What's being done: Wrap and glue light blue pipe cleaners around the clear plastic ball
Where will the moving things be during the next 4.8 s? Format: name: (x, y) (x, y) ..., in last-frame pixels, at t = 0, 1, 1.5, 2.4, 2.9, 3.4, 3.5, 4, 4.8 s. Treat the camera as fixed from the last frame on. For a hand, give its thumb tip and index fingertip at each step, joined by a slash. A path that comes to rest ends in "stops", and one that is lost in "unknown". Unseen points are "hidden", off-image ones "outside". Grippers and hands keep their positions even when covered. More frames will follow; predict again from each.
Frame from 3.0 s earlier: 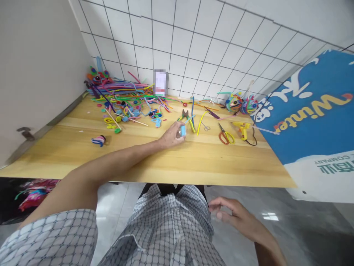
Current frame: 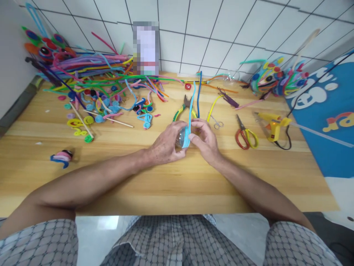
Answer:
right hand: (188, 134)/(189, 126) (188, 132)/(189, 132) (187, 133)/(191, 129) (187, 128)/(191, 126) (188, 127)/(192, 129) (189, 130)/(194, 125) (188, 133)/(191, 126) (185, 137)/(189, 128) (184, 143)/(185, 128)

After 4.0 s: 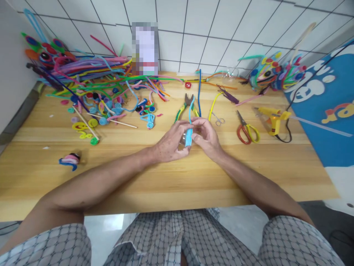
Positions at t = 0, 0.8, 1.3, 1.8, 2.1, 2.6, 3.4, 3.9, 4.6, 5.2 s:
light blue pipe cleaner: (190, 123) (187, 124) (187, 124) (187, 126) (187, 125) (187, 125) (183, 127) (183, 126) (185, 127) (195, 124)
left hand: (188, 147)/(196, 127) (189, 138)/(190, 123) (191, 142)/(192, 124) (189, 140)/(192, 125) (188, 140)/(191, 126) (188, 139)/(190, 126) (184, 144)/(185, 126) (185, 147)/(181, 124) (184, 148)/(184, 127) (188, 148)/(190, 129)
right hand: (189, 134)/(192, 126) (188, 141)/(188, 126) (187, 141)/(187, 127) (186, 144)/(188, 125) (185, 143)/(188, 123) (184, 144)/(187, 122) (183, 145)/(183, 125) (183, 146)/(183, 126) (186, 144)/(186, 126) (188, 133)/(189, 136)

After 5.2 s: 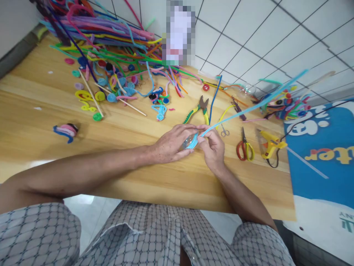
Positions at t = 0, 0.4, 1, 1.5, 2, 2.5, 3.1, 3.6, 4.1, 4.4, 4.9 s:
light blue pipe cleaner: (207, 131) (206, 130) (207, 135) (206, 135) (205, 132) (203, 131) (202, 132) (200, 133) stops
left hand: (193, 151)/(201, 134) (192, 151)/(200, 134) (192, 151)/(200, 136) (192, 150)/(198, 135) (191, 151)/(200, 135) (187, 150)/(200, 135) (186, 150)/(201, 134) (187, 153)/(200, 136) (188, 152)/(200, 136) (189, 153)/(200, 137) (187, 149)/(197, 135)
right hand: (198, 137)/(197, 140) (198, 136)/(198, 140) (195, 141)/(196, 145) (196, 140)/(193, 142) (196, 136)/(196, 136) (194, 136)/(197, 136) (196, 138)/(197, 136) (195, 138)/(199, 135) (193, 137)/(198, 135) (193, 139)/(198, 132) (193, 137)/(195, 131)

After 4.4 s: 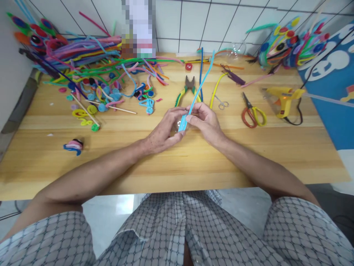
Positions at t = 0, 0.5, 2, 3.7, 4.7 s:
clear plastic ball with light blue band: (181, 123) (181, 124) (183, 102) (181, 104) (182, 106)
light blue pipe cleaner: (190, 111) (189, 111) (191, 89) (187, 93) (186, 95)
green and yellow pliers: (189, 88) (189, 88) (186, 79) stops
left hand: (185, 135)/(189, 114) (183, 132)/(187, 113) (186, 108)/(188, 92) (186, 106)/(183, 94) (186, 111)/(185, 94)
right hand: (182, 118)/(188, 111) (181, 116)/(185, 112) (199, 100)/(191, 92) (187, 114)/(182, 95) (186, 114)/(180, 96)

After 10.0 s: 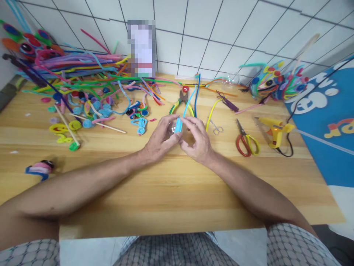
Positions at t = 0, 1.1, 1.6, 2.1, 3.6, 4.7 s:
light blue pipe cleaner: (183, 117) (181, 117) (181, 117) (179, 121) (174, 121) (180, 121)
right hand: (181, 139)/(178, 118) (180, 138)/(177, 119) (181, 138)/(178, 118) (178, 137)/(175, 119) (173, 139)/(173, 120) (178, 136)/(178, 120)

